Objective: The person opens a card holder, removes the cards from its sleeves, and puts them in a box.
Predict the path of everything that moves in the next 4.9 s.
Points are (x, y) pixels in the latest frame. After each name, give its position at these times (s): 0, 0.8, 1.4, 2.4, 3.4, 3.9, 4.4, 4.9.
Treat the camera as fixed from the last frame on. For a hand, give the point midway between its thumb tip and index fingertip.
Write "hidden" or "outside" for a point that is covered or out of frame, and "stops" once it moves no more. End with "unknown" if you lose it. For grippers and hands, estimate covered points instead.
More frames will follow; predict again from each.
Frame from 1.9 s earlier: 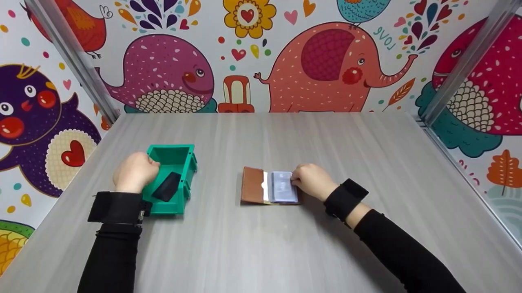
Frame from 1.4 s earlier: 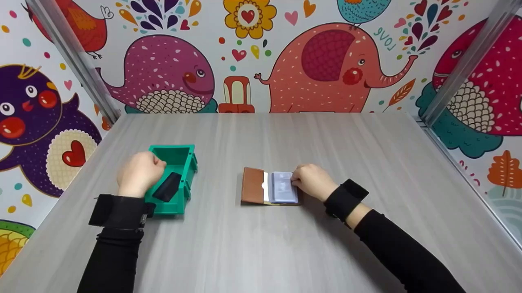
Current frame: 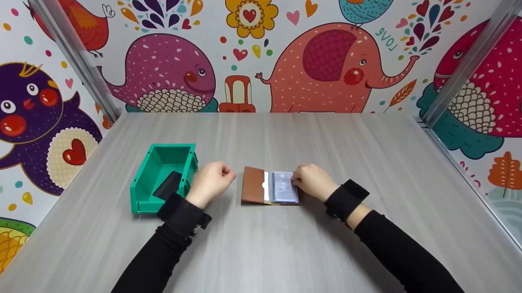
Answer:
left hand: (232, 180) (250, 190) (249, 192) (245, 195) stops

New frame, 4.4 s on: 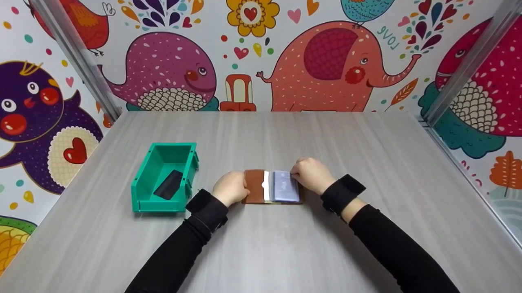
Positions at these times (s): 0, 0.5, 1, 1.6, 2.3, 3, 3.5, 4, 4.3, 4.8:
right hand: (293, 180) (292, 180) (290, 182) (279, 184) (270, 187) (270, 191) (271, 191) (271, 191) (270, 191) (277, 184)

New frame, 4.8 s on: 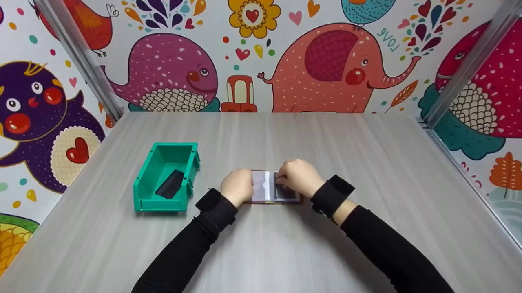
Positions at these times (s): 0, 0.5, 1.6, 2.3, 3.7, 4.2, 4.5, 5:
left hand: (248, 191) (249, 191) (248, 192) (253, 190) (271, 190) stops
right hand: (278, 184) (292, 180) stops

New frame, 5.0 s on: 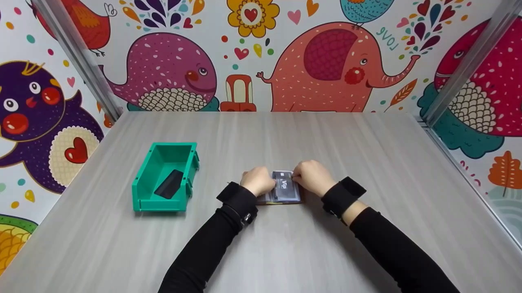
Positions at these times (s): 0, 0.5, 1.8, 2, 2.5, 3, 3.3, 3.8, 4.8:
black VIP card: (283, 185) (283, 185) (267, 183) (264, 180) (250, 169) (216, 163) (200, 162) (169, 159) (171, 173)
left hand: (271, 187) (270, 187) (253, 184) (250, 181) (232, 172) (199, 169) (187, 166) (155, 163) (154, 175)

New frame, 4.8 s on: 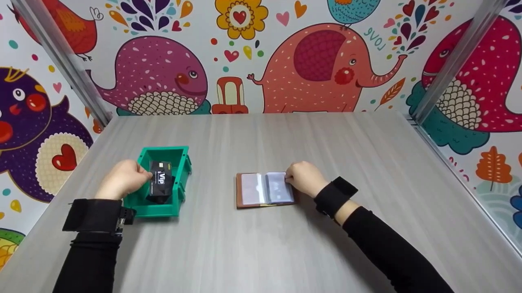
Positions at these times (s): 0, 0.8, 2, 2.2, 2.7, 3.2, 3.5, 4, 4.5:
black VIP card: (162, 178) (162, 191) stops
left hand: (145, 181) (138, 178) (211, 176) (218, 181) (232, 188) (237, 195) stops

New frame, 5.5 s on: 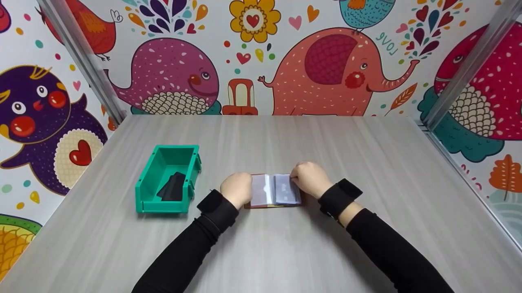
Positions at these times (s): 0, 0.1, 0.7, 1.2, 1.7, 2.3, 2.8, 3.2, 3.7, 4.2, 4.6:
right hand: (293, 183) (293, 183) (291, 186) (286, 188) (278, 188) (272, 191) stops

